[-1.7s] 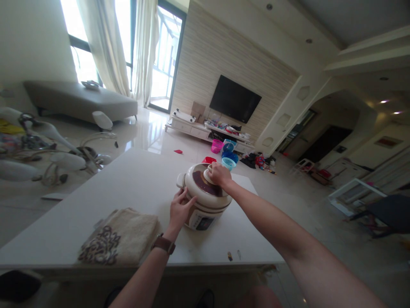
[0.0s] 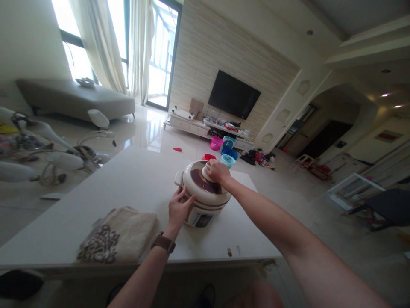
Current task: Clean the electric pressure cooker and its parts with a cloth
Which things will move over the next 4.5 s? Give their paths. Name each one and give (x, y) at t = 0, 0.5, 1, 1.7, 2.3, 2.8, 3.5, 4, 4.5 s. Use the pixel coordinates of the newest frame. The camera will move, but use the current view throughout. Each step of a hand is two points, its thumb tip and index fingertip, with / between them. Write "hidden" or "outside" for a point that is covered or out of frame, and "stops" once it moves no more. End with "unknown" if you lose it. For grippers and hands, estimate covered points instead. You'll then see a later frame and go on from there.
left hand: (195, 195)/(188, 186) (195, 195)/(188, 186) (195, 195)/(188, 186) (195, 195)/(188, 186) (195, 194)/(188, 186) (195, 195)/(188, 187) (197, 197)/(186, 184) (200, 201)/(186, 183) (199, 201)/(186, 184)

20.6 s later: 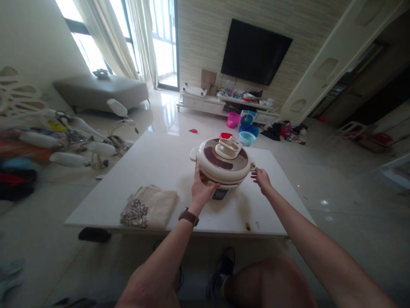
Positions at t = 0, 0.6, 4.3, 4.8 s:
beige cloth with brown pattern: (149, 207) (149, 207) hidden (228, 163)
left hand: (220, 183)/(200, 162) (190, 190)/(184, 179) unknown

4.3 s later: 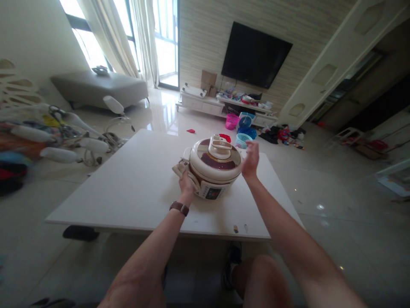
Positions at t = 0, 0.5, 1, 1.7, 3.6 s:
beige cloth with brown pattern: hidden (218, 163) (197, 155) (186, 173) (186, 171)
right hand: (247, 149)/(242, 148) (243, 181)/(240, 179) (246, 181)/(243, 181) (239, 181)/(237, 179) (237, 182)/(235, 180)

